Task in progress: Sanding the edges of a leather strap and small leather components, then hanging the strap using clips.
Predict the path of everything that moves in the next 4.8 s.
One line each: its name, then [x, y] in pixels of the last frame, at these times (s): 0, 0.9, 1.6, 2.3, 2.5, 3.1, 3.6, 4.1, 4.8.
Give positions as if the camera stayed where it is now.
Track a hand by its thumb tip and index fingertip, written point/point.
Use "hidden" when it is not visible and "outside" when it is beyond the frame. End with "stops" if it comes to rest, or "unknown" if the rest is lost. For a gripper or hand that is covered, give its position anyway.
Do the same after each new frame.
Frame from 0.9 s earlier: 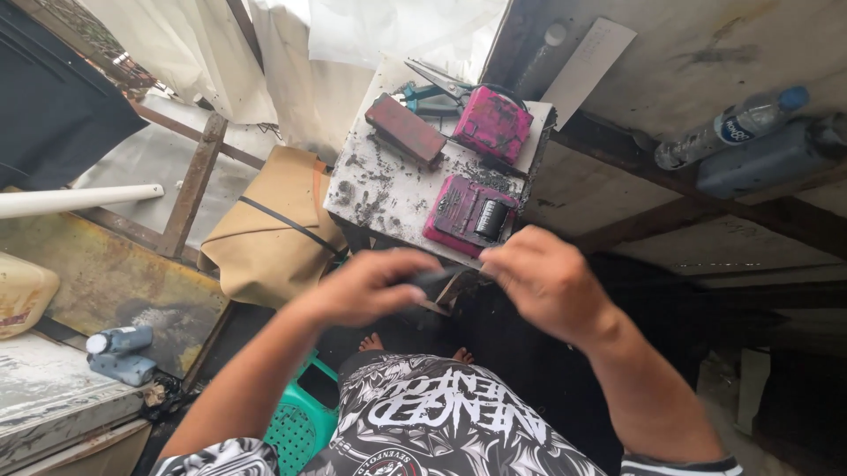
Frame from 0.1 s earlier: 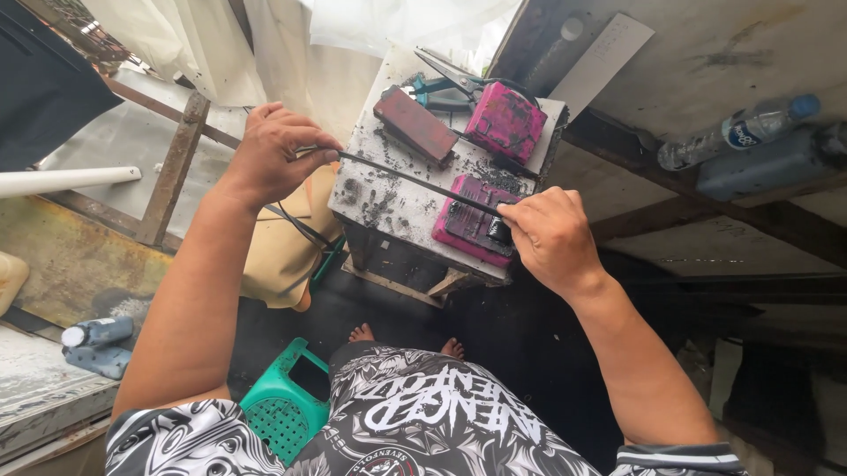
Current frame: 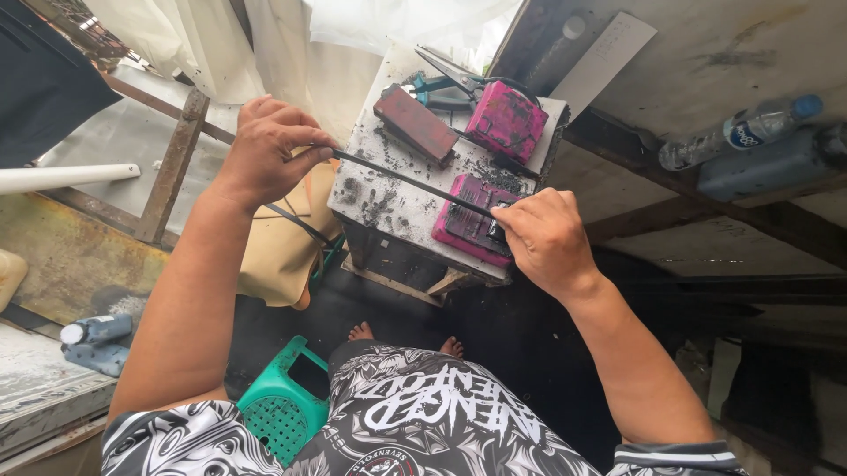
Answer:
long black leather strap: [413, 182] [476, 212] [518, 226] [479, 215] [508, 230] [556, 253] [577, 277] [556, 267] [445, 200]
left hand: [331, 151]/[331, 145] [397, 173]/[396, 182] [437, 175]/[433, 190] [393, 170]/[393, 184] [427, 182]/[422, 203] [513, 218]/[507, 231] [560, 259]/[561, 257] [528, 252]/[541, 236] [373, 171]/[373, 166]
right hand: [502, 217]/[495, 216] [571, 242]/[563, 250] [608, 264]/[603, 268] [571, 245]/[562, 250] [605, 265]/[595, 268] [662, 303]/[655, 303] [649, 313]/[629, 309] [596, 272]/[573, 263] [532, 234]/[517, 227]

